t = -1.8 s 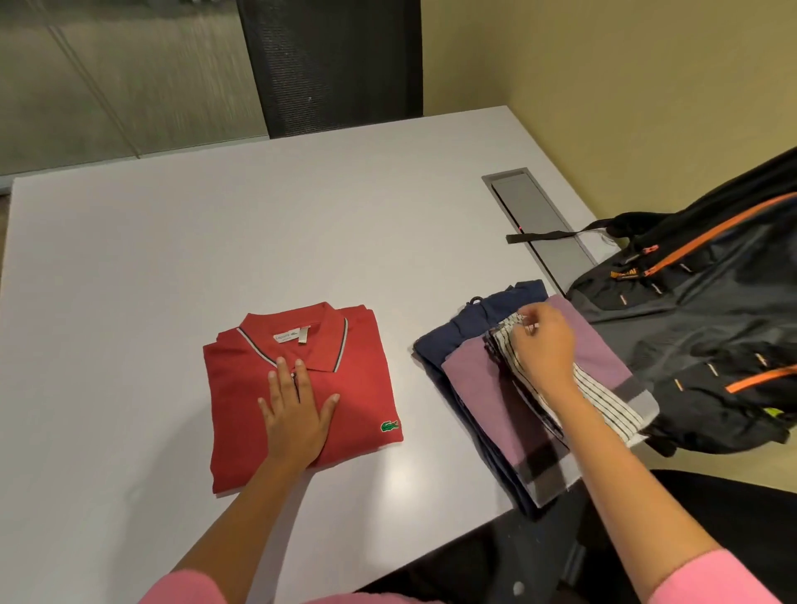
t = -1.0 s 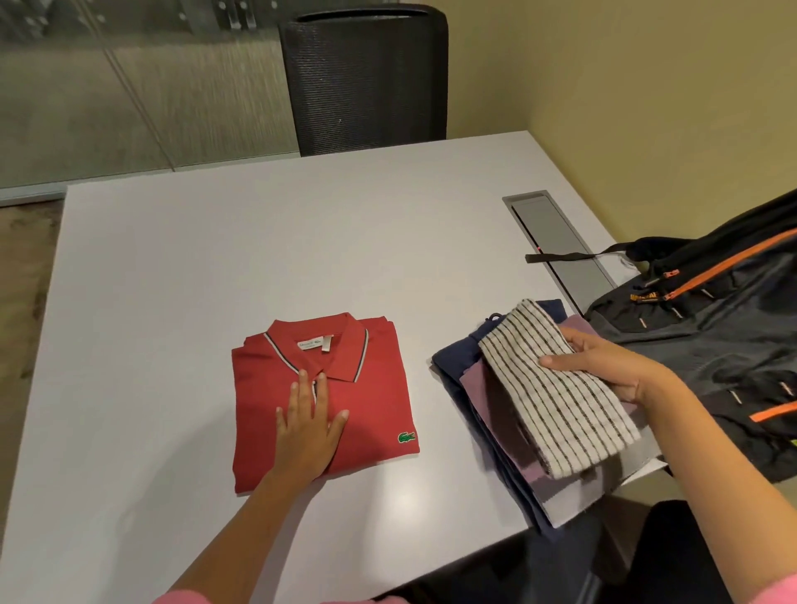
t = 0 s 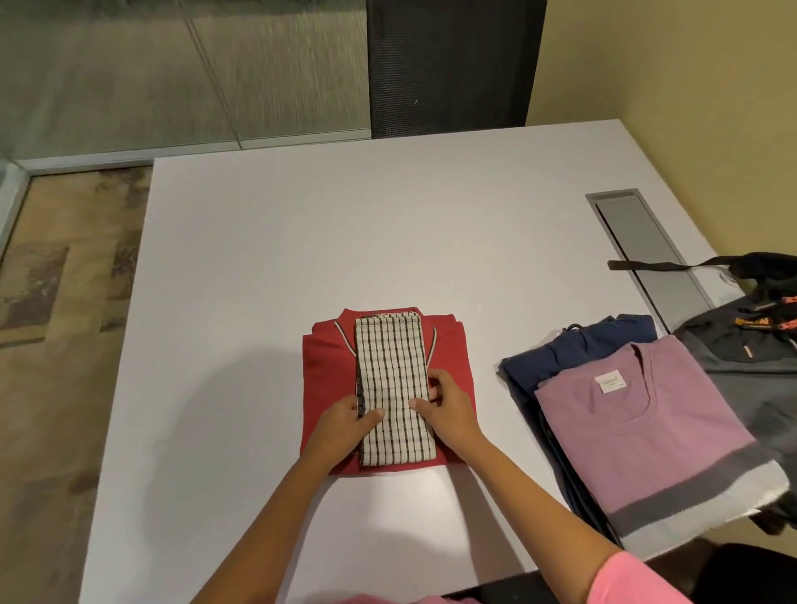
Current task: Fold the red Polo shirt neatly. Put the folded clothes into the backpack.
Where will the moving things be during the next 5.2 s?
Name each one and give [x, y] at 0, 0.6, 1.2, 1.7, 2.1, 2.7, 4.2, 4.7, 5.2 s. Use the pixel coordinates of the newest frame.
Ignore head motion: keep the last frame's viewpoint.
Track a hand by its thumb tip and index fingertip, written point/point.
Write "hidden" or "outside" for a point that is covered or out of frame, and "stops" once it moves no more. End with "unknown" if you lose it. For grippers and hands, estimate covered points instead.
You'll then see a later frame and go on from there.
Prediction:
black and white checked cloth: [394, 389] [394, 390] [508, 389] [677, 433] [670, 425] [583, 394] [265, 333] [239, 316] [174, 287]
red polo shirt: [389, 394] [391, 397] [520, 405] [686, 454] [660, 448] [573, 418] [253, 350] [229, 330] [160, 304]
mauve top with gray stripes: [654, 438] [654, 438] [654, 438] [638, 465] [628, 481] [616, 501] [273, 417] [253, 385] [172, 361]
navy blue pants: [567, 355] [567, 355] [567, 355] [567, 355] [580, 369] [509, 331] [281, 436] [261, 412] [204, 386]
left hand: [383, 409]/[375, 412] [341, 382]/[329, 383] [474, 386]/[449, 339] [615, 446]/[565, 392] [588, 426]/[561, 418] [510, 392]/[494, 390] [313, 355]/[291, 313] [289, 330]/[265, 294] [225, 307]/[211, 270]
right hand: [412, 401]/[422, 376] [427, 383]/[440, 380] [559, 380]/[556, 338] [729, 417]/[707, 374] [693, 421]/[703, 397] [606, 399]/[611, 381] [330, 350]/[354, 337] [290, 337]/[320, 311] [228, 310]/[266, 287]

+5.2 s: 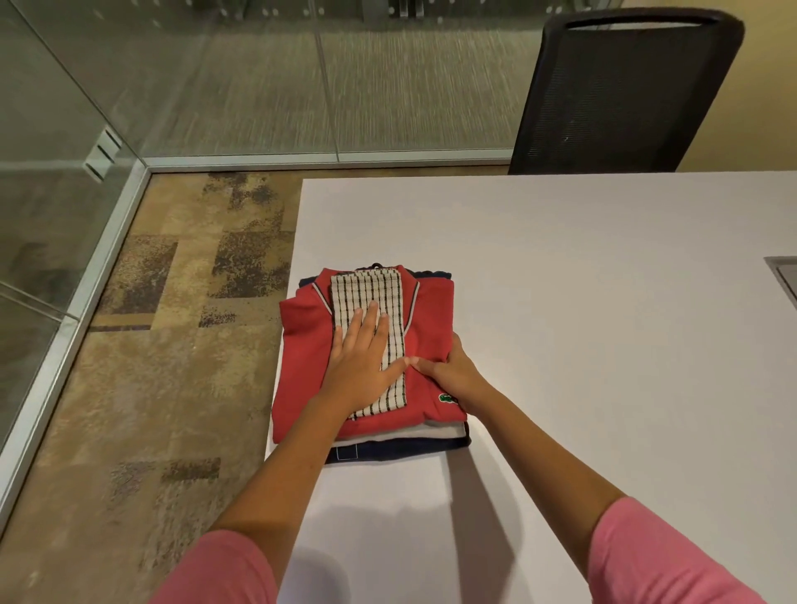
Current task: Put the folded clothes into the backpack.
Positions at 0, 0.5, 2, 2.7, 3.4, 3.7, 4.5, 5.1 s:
black and white checked cloth: [369, 334] [382, 343] hidden hidden hidden [524, 421] stops
red polo shirt: [367, 355] [367, 357] hidden hidden [397, 341] stops
mauve top with gray stripes: [405, 432] [416, 437] hidden hidden hidden hidden [457, 363] [457, 363]
navy blue pants: [398, 447] [410, 455] hidden hidden [445, 392] stops
black and orange backpack: outside outside outside outside outside outside outside [787, 477]
left hand: [413, 359]/[385, 311] [402, 354]/[388, 316] outside outside outside [747, 347]/outside outside outside
right hand: [405, 358]/[429, 332] [447, 386]/[455, 384] outside outside outside outside outside outside

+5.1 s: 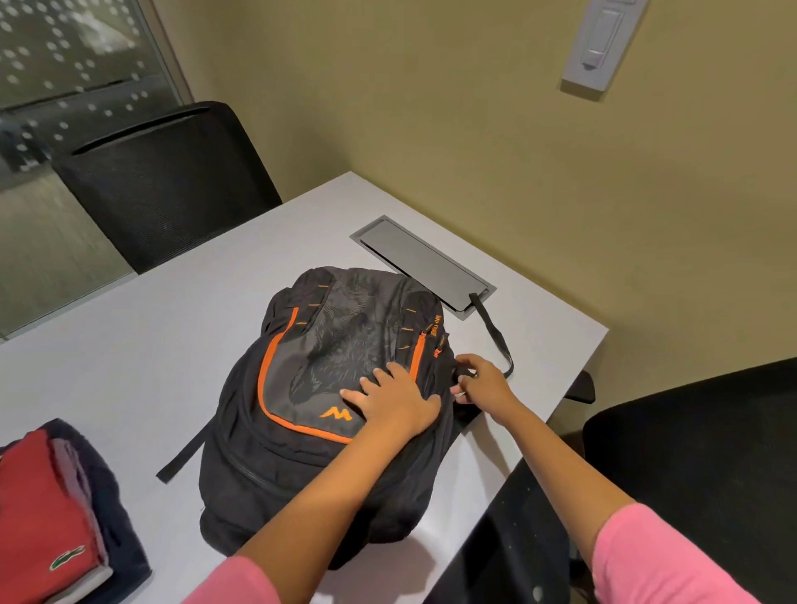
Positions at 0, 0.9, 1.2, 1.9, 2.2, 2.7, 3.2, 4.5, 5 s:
black and orange backpack: [330, 399] [324, 404] [324, 410] [320, 414] [318, 420] [316, 426] [300, 427] [292, 436] [326, 437]
left hand: [436, 395]/[385, 365] [388, 378]/[384, 389] [388, 381]/[382, 394] [395, 384]/[386, 396] [384, 414]/[395, 397] [407, 462]/[402, 468] [363, 468]/[363, 459] [229, 467]/[241, 465] [223, 443]/[229, 440]
right hand: [467, 380]/[457, 361] [443, 393]/[447, 396] [457, 392]/[458, 399] [418, 451]/[418, 451] [421, 457]/[419, 465] [435, 455]/[425, 439] [411, 447]/[401, 440] [330, 491]/[333, 479] [390, 485]/[380, 461]

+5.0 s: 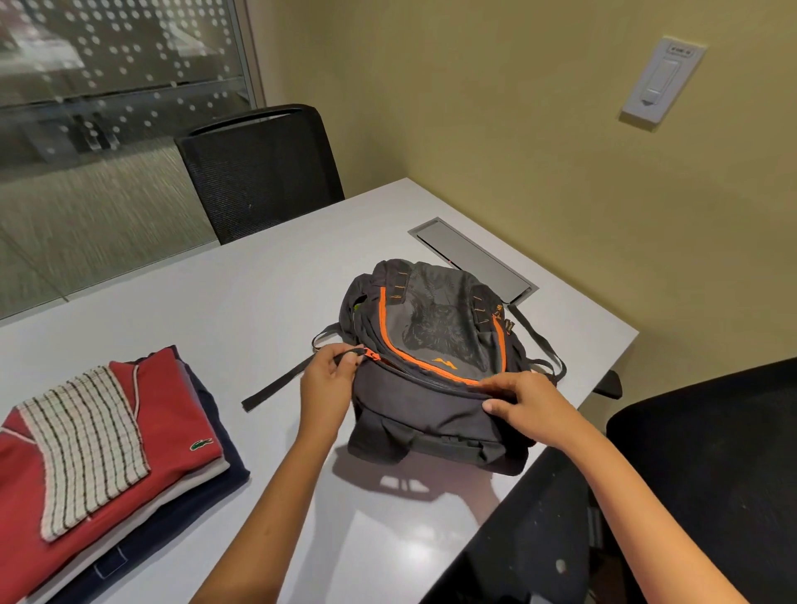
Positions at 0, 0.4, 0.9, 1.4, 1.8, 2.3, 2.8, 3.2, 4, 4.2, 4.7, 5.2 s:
black and orange backpack: [433, 359] [459, 365] [472, 372] [470, 385] [457, 391] [445, 393] [450, 380] [462, 344] [405, 340] [416, 340] [450, 361] [451, 359]
left hand: [352, 355]/[358, 352] [393, 376]/[401, 373] [370, 339]/[374, 342] [366, 328]/[365, 333] [463, 352]/[466, 333] [463, 436]/[483, 401] [469, 288]/[463, 289] [403, 206]/[398, 217] [257, 242]/[258, 255] [268, 247]/[267, 257] [358, 274]/[321, 243] [164, 392]/[134, 370]
right hand: [483, 400]/[472, 384] [416, 379]/[419, 369] [444, 358]/[444, 352] [441, 372]/[443, 368] [449, 388]/[449, 384] [509, 454]/[515, 432] [543, 465]/[522, 448] [617, 384]/[598, 385] [598, 313]/[581, 312] [621, 293]/[567, 275] [458, 263]/[424, 239] [236, 346]/[230, 324]

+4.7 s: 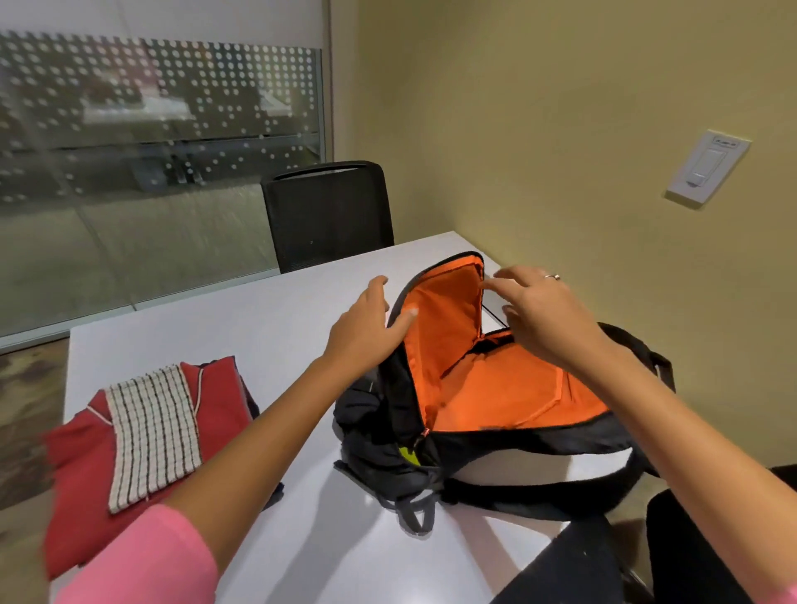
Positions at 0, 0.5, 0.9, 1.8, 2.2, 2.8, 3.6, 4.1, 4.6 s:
black and white checked cloth: [153, 432] [153, 432] [146, 421] [201, 417] [190, 415] [187, 424] [179, 425] [191, 408] [341, 267]
red polo shirt: [143, 455] [143, 455] [139, 440] [179, 444] [172, 442] [175, 442] [170, 444] [180, 437] [338, 310]
mauve top with gray stripes: [227, 489] [227, 489] [242, 498] [183, 567] [187, 575] hidden hidden [257, 512] [358, 376]
navy blue pants: [268, 492] [268, 492] [226, 518] [178, 580] [184, 586] [295, 407] [303, 417] [308, 429] [428, 358]
black and orange backpack: [479, 411] [502, 418] stops
left hand: [416, 309]/[385, 280] [228, 394]/[206, 371] [190, 432]/[146, 423] [195, 459]/[194, 422] [192, 443]/[180, 427] [186, 451]/[171, 429] [181, 465]/[169, 437] [155, 443]/[153, 410] [288, 378]/[266, 344]
right hand: [507, 309]/[478, 285] [297, 361]/[294, 341] [219, 431]/[237, 400] [215, 510]/[228, 527] [238, 378]/[261, 374] [209, 396]/[235, 390] [213, 409]/[207, 394] [221, 395]/[224, 374] [399, 265]/[402, 255]

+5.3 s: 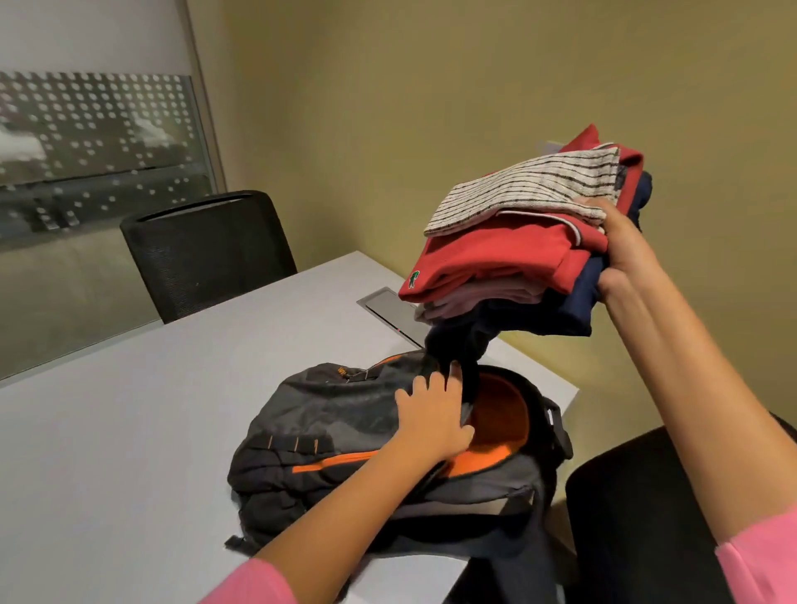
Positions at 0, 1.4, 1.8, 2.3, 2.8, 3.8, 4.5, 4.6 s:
black and white checked cloth: [529, 189] [415, 370] [391, 387] [391, 344] [368, 374] [361, 349] hidden hidden
red polo shirt: [517, 239] [419, 409] [400, 422] [384, 381] [373, 408] [361, 377] hidden hidden
mauve top with gray stripes: [483, 296] [411, 472] [389, 451] [365, 430] [360, 459] [329, 433] hidden hidden
navy blue pants: [548, 311] [485, 453] [486, 448] [422, 431] [423, 435] [389, 386] hidden hidden
black and orange backpack: [392, 455] [368, 455] [366, 451] [367, 443] [358, 436] [341, 424] [309, 422] [309, 424]
left hand: [470, 421]/[450, 366] [305, 305]/[303, 315] [292, 293]/[288, 304] [331, 304]/[319, 316] [282, 280]/[276, 295] [339, 301]/[323, 304] [295, 345]/[284, 325] [280, 345]/[268, 329]
right hand: [568, 200]/[562, 197] [450, 373]/[458, 359] [431, 381]/[419, 366] [412, 356]/[408, 355] [408, 376]/[445, 360] [407, 391]/[414, 389] [317, 328]/[310, 339] [312, 338]/[303, 344]

